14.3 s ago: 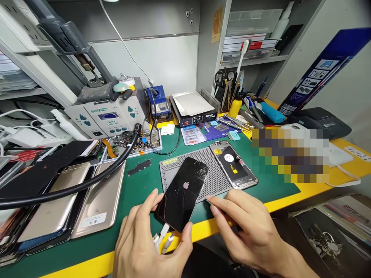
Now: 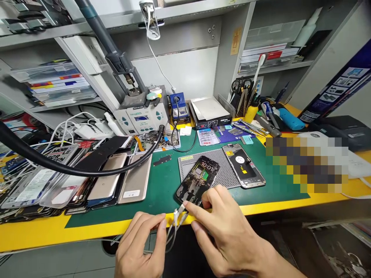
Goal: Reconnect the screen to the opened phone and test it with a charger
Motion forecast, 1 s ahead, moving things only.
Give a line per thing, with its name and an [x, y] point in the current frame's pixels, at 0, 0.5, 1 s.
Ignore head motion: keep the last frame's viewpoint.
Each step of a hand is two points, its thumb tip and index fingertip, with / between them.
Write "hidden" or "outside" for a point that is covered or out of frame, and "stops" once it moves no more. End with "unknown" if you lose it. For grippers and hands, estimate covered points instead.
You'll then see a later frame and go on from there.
black smartphone with cracked screen: [197, 181] [202, 178] [203, 175]
left hand: [161, 222]/[168, 221] [207, 186]/[195, 163] [207, 180]/[196, 158]
right hand: [202, 221]/[189, 205] [246, 199]/[240, 190] [247, 200]/[242, 192]

